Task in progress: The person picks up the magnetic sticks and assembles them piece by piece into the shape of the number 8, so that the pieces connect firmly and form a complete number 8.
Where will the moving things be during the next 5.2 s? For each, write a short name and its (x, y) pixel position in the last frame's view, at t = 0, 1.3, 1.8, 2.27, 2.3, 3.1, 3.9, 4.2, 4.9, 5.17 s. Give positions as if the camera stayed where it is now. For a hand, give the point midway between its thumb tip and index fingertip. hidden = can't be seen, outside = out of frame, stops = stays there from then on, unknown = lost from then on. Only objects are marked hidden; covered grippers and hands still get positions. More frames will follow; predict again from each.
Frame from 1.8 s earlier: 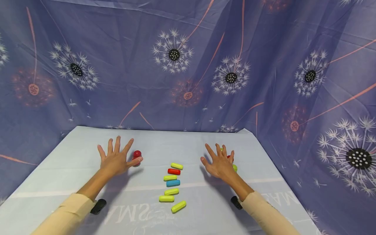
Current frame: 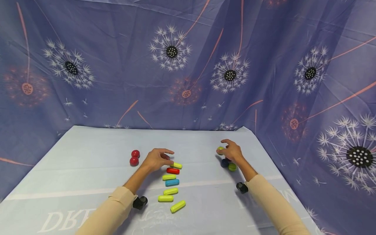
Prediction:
yellow-green magnetic stick: (176, 166) (176, 165) (175, 163) (175, 163) (175, 163) (174, 161) (170, 157) stops
green magnetic ball: (220, 150) (220, 150) (212, 151) (213, 150) (213, 150) (208, 149) (183, 156) (181, 155) stops
left hand: (173, 159) (171, 165) (171, 163) (171, 163) (171, 163) (170, 161) (165, 157) stops
right hand: (220, 147) (220, 151) (213, 150) (213, 150) (213, 150) (208, 149) (181, 156) (180, 156) stops

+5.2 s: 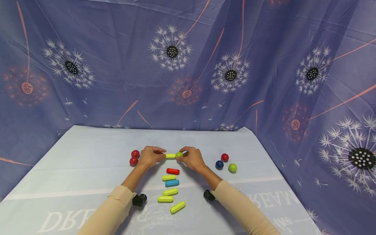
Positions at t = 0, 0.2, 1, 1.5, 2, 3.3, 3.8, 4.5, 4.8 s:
red magnetic ball: (135, 154) (135, 154) (135, 154) (137, 154) (137, 154) (160, 155) (162, 156) (163, 153) (163, 153)
left hand: (164, 155) (159, 151) (134, 150) (133, 152) (134, 152) (159, 155) (160, 155) (161, 151) (161, 151)

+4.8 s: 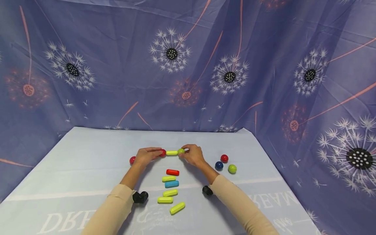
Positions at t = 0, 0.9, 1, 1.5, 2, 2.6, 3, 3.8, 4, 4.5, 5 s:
red magnetic stick: (173, 172) (173, 172) (173, 172) (173, 172) (171, 173) (170, 170) (169, 165) (166, 163) stops
right hand: (180, 153) (180, 153) (178, 156) (171, 169) (169, 173) (169, 171) (167, 163) (164, 160) stops

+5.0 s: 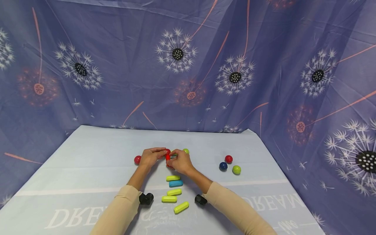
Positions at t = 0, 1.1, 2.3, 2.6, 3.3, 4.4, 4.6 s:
left hand: (164, 151) (165, 151) (165, 151) (165, 151) (165, 152) (144, 154) (140, 157)
right hand: (167, 161) (166, 161) (169, 151) stops

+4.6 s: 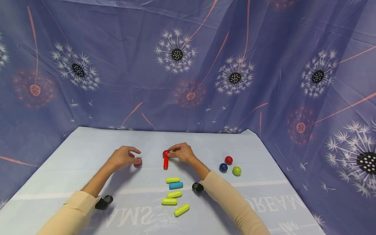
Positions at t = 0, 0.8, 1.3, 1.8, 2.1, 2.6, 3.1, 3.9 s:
red magnetic ball: (137, 163) (138, 162) (146, 166) (157, 171) (161, 171) (165, 170) stops
left hand: (139, 159) (137, 163) (144, 167) (156, 172) (160, 173) (164, 171) stops

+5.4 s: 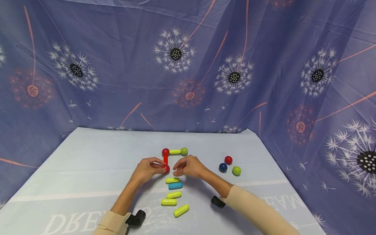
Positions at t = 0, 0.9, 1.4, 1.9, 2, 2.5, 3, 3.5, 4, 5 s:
yellow-green magnetic stick: (172, 180) (171, 180) (172, 180) (176, 172) (176, 171) stops
right hand: (173, 174) (172, 182) (172, 181) (177, 173) (177, 172) (176, 169) (176, 169) (179, 167) (194, 163) (222, 164)

